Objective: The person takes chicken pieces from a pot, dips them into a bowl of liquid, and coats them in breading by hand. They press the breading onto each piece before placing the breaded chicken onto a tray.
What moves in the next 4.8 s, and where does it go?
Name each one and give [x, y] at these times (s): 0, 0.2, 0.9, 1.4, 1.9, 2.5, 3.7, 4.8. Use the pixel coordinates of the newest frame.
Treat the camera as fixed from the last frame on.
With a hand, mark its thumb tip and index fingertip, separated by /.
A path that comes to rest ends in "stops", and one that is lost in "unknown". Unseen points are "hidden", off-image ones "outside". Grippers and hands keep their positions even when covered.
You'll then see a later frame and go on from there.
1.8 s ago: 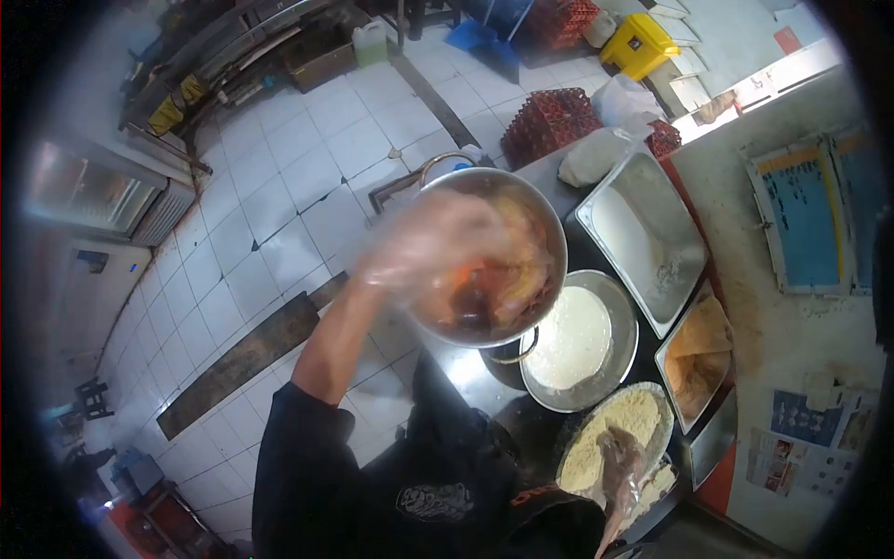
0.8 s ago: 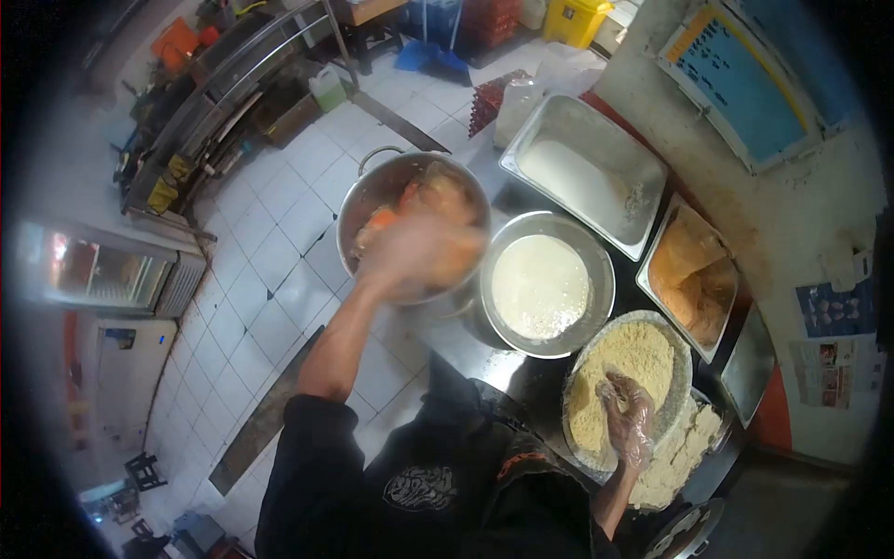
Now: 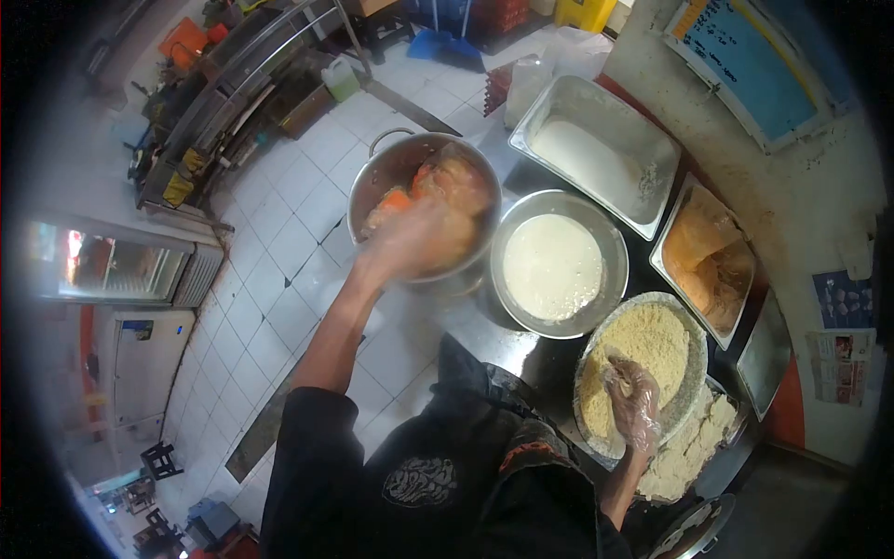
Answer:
chicken piece: [450, 235] [455, 230] [388, 209] [531, 302] [546, 326] [565, 363] [542, 327] [544, 290]
left hand: [433, 238]/[451, 207] [432, 237]/[443, 218] [379, 202]/[396, 192] [526, 294]/[530, 281] [546, 336]/[546, 300] [559, 386]/[561, 362] [532, 321]/[533, 293] [476, 318]/[473, 307]
right hand: [611, 373]/[616, 357] [602, 370]/[606, 356] [610, 371]/[615, 352] [560, 331]/[564, 301] [579, 344]/[575, 319] [591, 364]/[583, 345] [563, 344]/[557, 337] [540, 275]/[546, 279]

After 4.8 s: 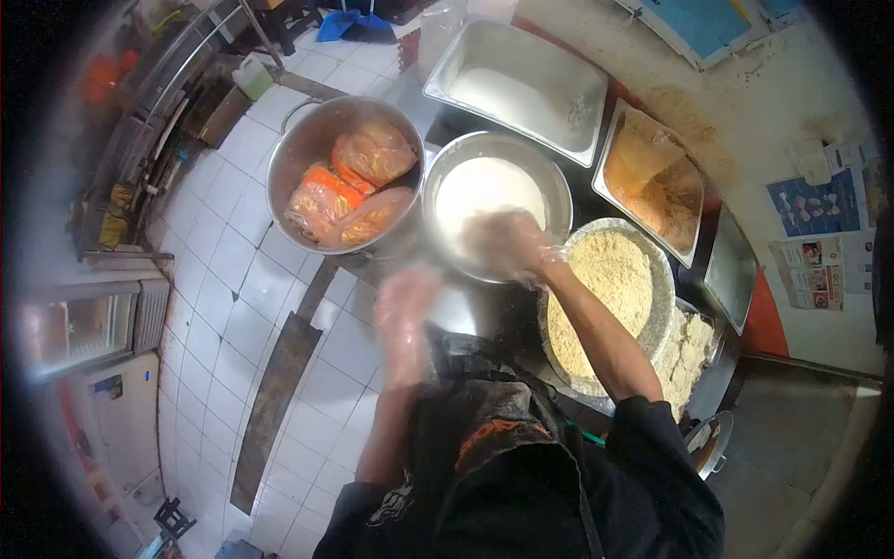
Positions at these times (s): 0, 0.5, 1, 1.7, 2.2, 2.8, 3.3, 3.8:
chicken piece: [487, 238] [507, 226] [530, 225] [485, 209] [494, 205] [499, 232] [618, 285] [601, 298]
left hand: [419, 277]/[415, 267] [422, 281]/[417, 271] [477, 292]/[473, 282] [621, 283]/[642, 251] [602, 381]/[631, 355] [592, 379]/[610, 340] [585, 376]/[600, 348] [591, 350]/[579, 316]
right hand: [480, 221]/[487, 225] [519, 204]/[517, 204] [573, 170]/[585, 165] [513, 198]/[518, 188] [532, 207]/[527, 200] [537, 213]/[539, 214] [646, 278]/[641, 281] [605, 336]/[605, 343]

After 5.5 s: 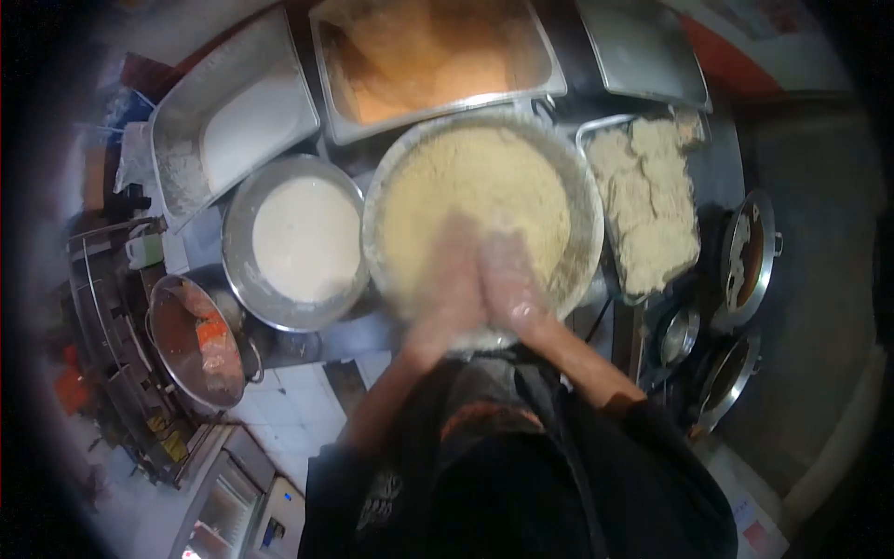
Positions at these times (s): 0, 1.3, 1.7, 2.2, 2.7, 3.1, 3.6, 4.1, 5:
left hand: [489, 275]/[467, 223] [477, 269]/[480, 244] [485, 261]/[483, 234] [471, 270]/[475, 248] [531, 254]/[523, 214] [507, 246]/[507, 212] [465, 273]/[474, 242] [469, 276]/[462, 244] [485, 221]/[506, 209]
right hand: [500, 261]/[493, 231] [440, 215]/[416, 189] [416, 239]/[395, 215] [420, 225]/[406, 194] [470, 205]/[457, 173] [447, 219]/[429, 187] [419, 221]/[411, 193] [395, 247]/[385, 221] [456, 183]/[452, 172]

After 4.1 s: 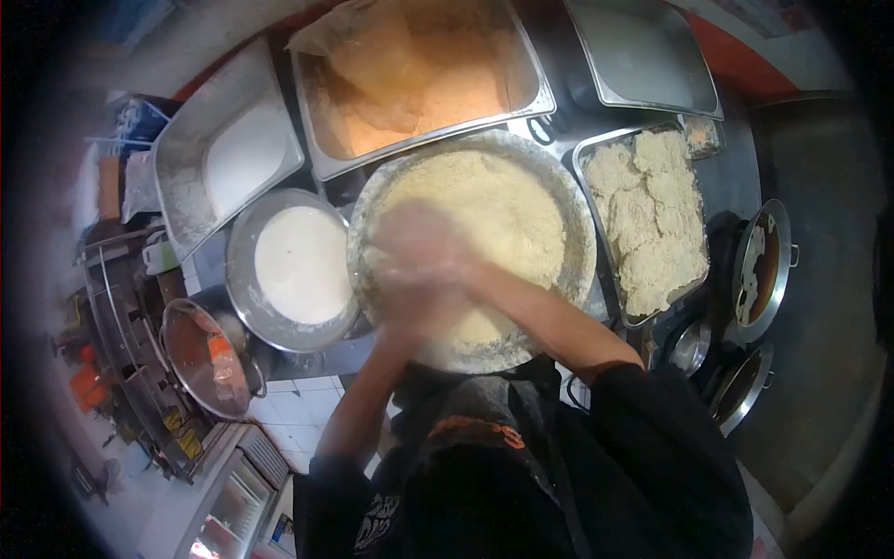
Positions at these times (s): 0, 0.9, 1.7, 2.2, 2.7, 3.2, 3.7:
chicken piece: hidden hidden hidden hidden [500, 260] [479, 259] [637, 254]
left hand: [458, 303]/[452, 271] [468, 254]/[495, 236] [471, 289]/[486, 275] [459, 288]/[470, 266] [475, 324]/[482, 295] [464, 331]/[475, 305] [460, 323]/[469, 298]
right hand: [386, 275]/[377, 247] [442, 213]/[439, 200] [416, 256]/[402, 218] [411, 244]/[411, 213] [492, 236]/[519, 224] [480, 259]/[499, 234] [660, 278]/[672, 245]

